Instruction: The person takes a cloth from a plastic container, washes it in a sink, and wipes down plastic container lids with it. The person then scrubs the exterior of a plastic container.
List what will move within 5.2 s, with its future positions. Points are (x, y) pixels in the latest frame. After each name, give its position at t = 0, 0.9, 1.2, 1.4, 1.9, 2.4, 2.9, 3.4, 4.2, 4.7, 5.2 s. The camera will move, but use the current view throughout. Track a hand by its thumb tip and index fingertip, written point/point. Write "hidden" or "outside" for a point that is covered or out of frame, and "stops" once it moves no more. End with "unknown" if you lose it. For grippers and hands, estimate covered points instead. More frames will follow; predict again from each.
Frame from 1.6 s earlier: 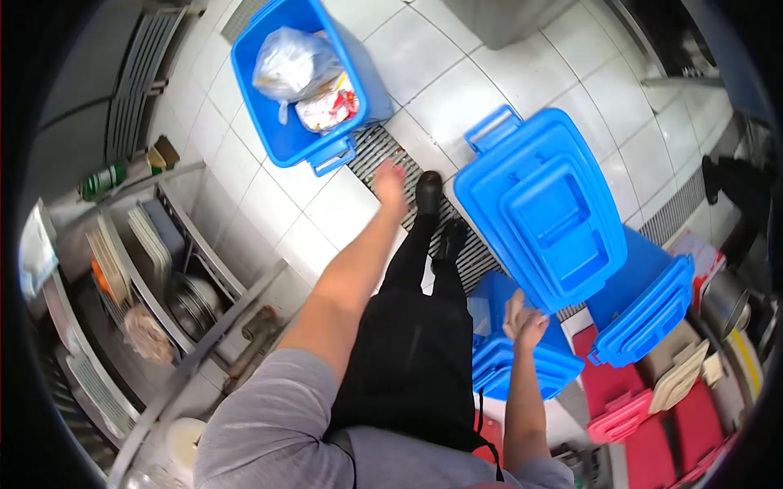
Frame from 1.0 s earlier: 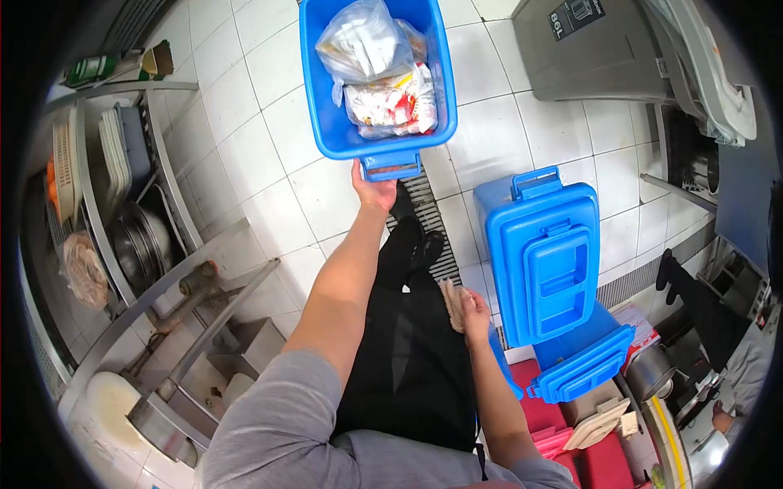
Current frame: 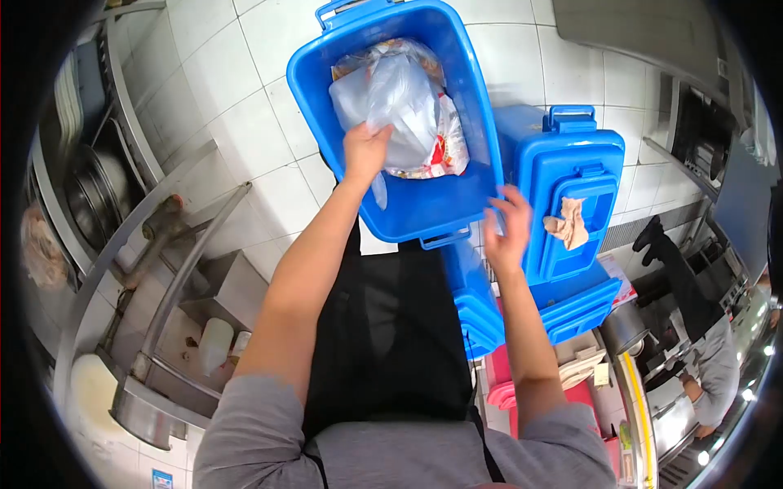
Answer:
translucent plastic bag of food: (391, 108) (242, 265) (257, 252) (258, 259) (264, 240) (410, 95) stops
white and red food packet: (449, 141) (449, 141) (429, 133) (430, 161) (420, 158) stops
left hand: (390, 131)/(382, 127) (237, 309)/(237, 311) (245, 314)/(244, 310) (246, 314)/(246, 312) (277, 340)/(277, 339) (371, 242)/(378, 203) (406, 255)/(439, 216) (501, 381)/(525, 373) (457, 383)/(463, 376) (460, 416)/(460, 414) (422, 416)/(424, 412)
right hand: (490, 209)/(498, 198) (430, 124)/(454, 99) (427, 144)/(457, 125) (435, 159)/(456, 153) (338, 249)/(333, 215) (478, 236)/(476, 228) (441, 372)/(439, 363) (347, 394)/(346, 389) (372, 448)/(371, 445) (365, 478)/(364, 477) (343, 435)/(338, 433)

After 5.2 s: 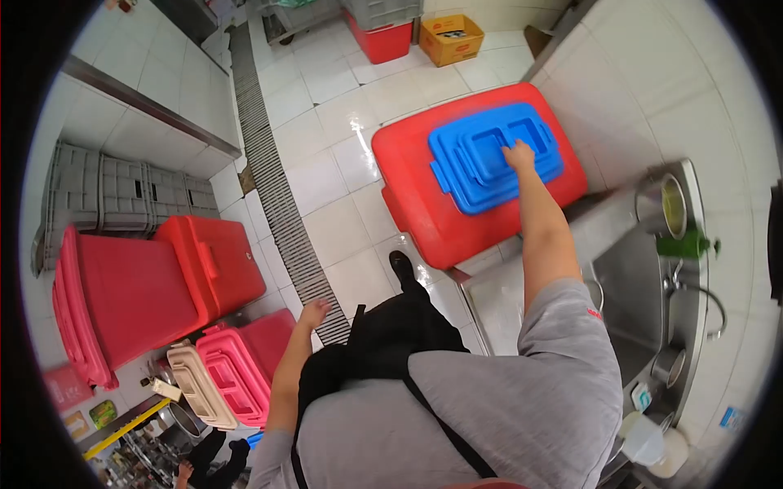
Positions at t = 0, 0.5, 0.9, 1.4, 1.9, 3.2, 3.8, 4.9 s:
blue plastic lid: (495, 156) (466, 164) (353, 198) (313, 375) (388, 466) outside outside outside
left hand: (326, 303)/(324, 299) (312, 293)/(309, 290) (304, 298)/(303, 291) (314, 420)/(319, 423) (399, 470)/(403, 472) outside outside outside
right hand: (505, 147)/(516, 140) (475, 147)/(483, 143) (372, 167)/(376, 166) (341, 351)/(341, 347) (334, 378)/(335, 374) outside outside outside

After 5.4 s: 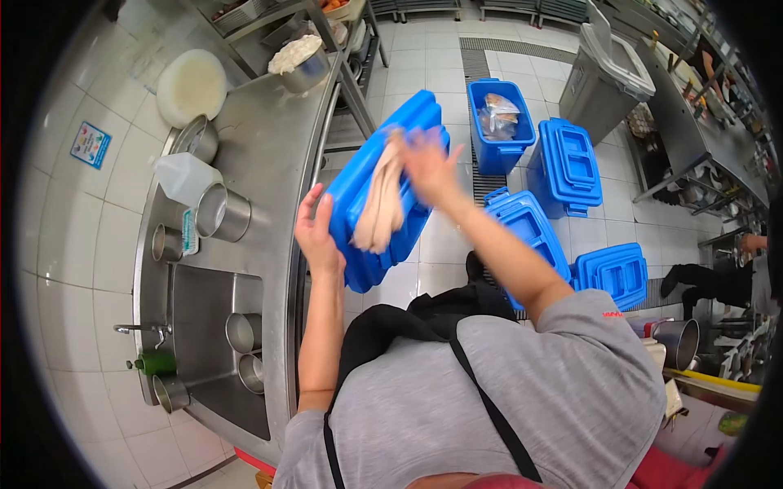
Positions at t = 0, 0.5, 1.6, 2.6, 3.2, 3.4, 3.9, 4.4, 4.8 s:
beige cloth: (382, 198) (386, 174) (484, 45) (385, 43) (371, 81) (309, 176) (440, 162) (321, 239) (288, 216)
blue plastic lid: (389, 193) (406, 193) (398, 171) (348, 168) (348, 191) (347, 195) (301, 155) (323, 133) (302, 151)
left hand: (329, 196)/(323, 185) (347, 192)/(344, 187) (293, 256)/(302, 245) (310, 200)/(317, 194) (313, 207)/(317, 200) (309, 206)/(312, 201) (168, 176)/(193, 147) (286, 153)/(297, 138) (265, 162)/(280, 145)
right hand: (402, 169)/(401, 146) (370, 233)/(374, 188) (484, 33)/(471, 50) (368, 78)/(380, 67) (351, 114)/(359, 114) (326, 217)/(323, 205) (434, 141)/(419, 126) (337, 256)/(324, 235) (295, 240)/(281, 205)

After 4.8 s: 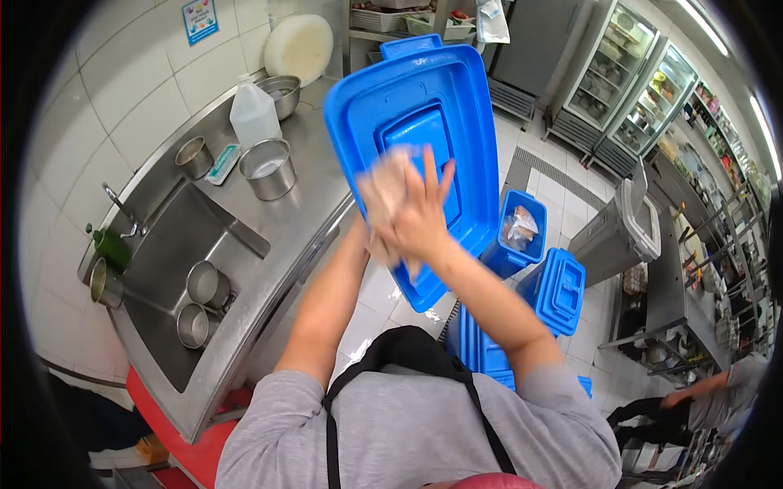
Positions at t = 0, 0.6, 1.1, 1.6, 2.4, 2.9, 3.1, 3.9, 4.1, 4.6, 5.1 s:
beige cloth: (387, 202) (463, 173) (497, 151) (508, 90) (565, 149) (593, 140) (605, 129) (642, 147) (658, 188) (610, 189) (605, 140)
blue plastic lid: (416, 165) (377, 143) (460, 106) (507, 114) (584, 132) (606, 152) (611, 161) (623, 189) (629, 188) (643, 163) (632, 159)
left hand: (386, 152)/(400, 149) (367, 155)/(381, 154) (464, 114)/(470, 119) (506, 99)/(510, 105) (581, 115)/(583, 121) (604, 136)/(605, 141) (611, 138)/(611, 144) (632, 159)/(631, 165) (631, 158)/(630, 163) (634, 148)/(633, 153) (627, 141)/(625, 145)
right hand: (377, 224)/(386, 191) (479, 169)/(484, 168) (484, 176)/(486, 162) (496, 96)/(498, 94) (552, 150)/(557, 145) (581, 149)/(587, 145) (600, 131)/(606, 131) (639, 147)/(654, 147) (658, 184)/(661, 192) (608, 188)/(606, 195) (602, 139)/(607, 141)

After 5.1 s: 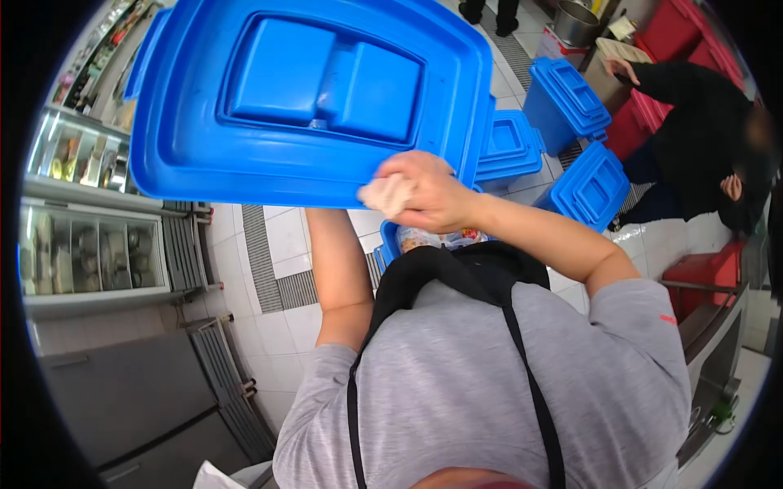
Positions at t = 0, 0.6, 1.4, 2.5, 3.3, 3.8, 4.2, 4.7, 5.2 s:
beige cloth: (388, 193) (509, 222) (539, 281) (540, 306) (578, 232) (545, 177) (445, 221) (453, 238) (416, 255)
blue plastic lid: (316, 95) (323, 198) (407, 247) (445, 236) (440, 240) (440, 240) (440, 240) (435, 244) (432, 245)
left hand: (305, 120)/(318, 122) (291, 202)/(289, 207) (414, 236)/(401, 229) (474, 246)/(474, 234) (433, 226)/(425, 227) (469, 248)/(461, 251) (422, 283)/(422, 295) (414, 287)/(429, 276) (414, 285)/(429, 274)
right hand: (393, 204)/(387, 184) (502, 209)/(501, 206) (539, 265)/(543, 271) (544, 297)/(544, 304) (573, 234)/(576, 224) (543, 181)/(535, 166) (462, 222)/(447, 213) (445, 228)/(447, 230) (424, 258)/(418, 256)

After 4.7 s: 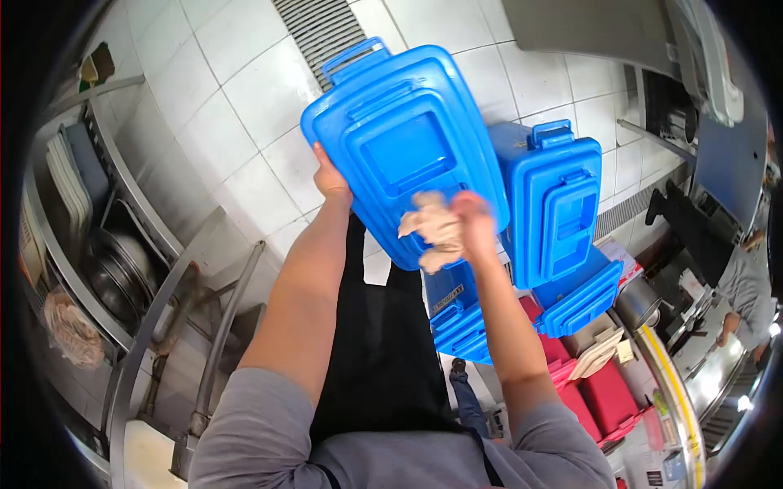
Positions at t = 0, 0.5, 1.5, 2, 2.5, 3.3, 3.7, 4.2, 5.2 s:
beige cloth: (433, 229) (384, 149) (358, 63) (499, 158) (492, 225) (485, 382) (477, 377) (459, 404) (462, 355)
blue plastic lid: (404, 156) (404, 159) (410, 159) (409, 152) (408, 156) (465, 213) stops
blue lidded plastic bin: (459, 315) (459, 315) (459, 315) (459, 315) (459, 315) (459, 315) (459, 315) (459, 315) (478, 316)
left hand: (313, 145)/(341, 158) (317, 143)/(345, 158) (319, 137)/(345, 156) (318, 137)/(339, 150) (333, 138)/(341, 135) (549, 232)/(541, 220) (607, 322)/(604, 312) (590, 282)/(589, 269) (518, 319)/(506, 305)
right hand: (451, 209)/(448, 213) (380, 169)/(382, 155) (372, 79)/(369, 71) (486, 175)/(489, 165) (471, 249)/(486, 244) (488, 381)/(482, 379) (480, 385)/(466, 380) (465, 406)/(453, 400) (461, 361)/(459, 349)

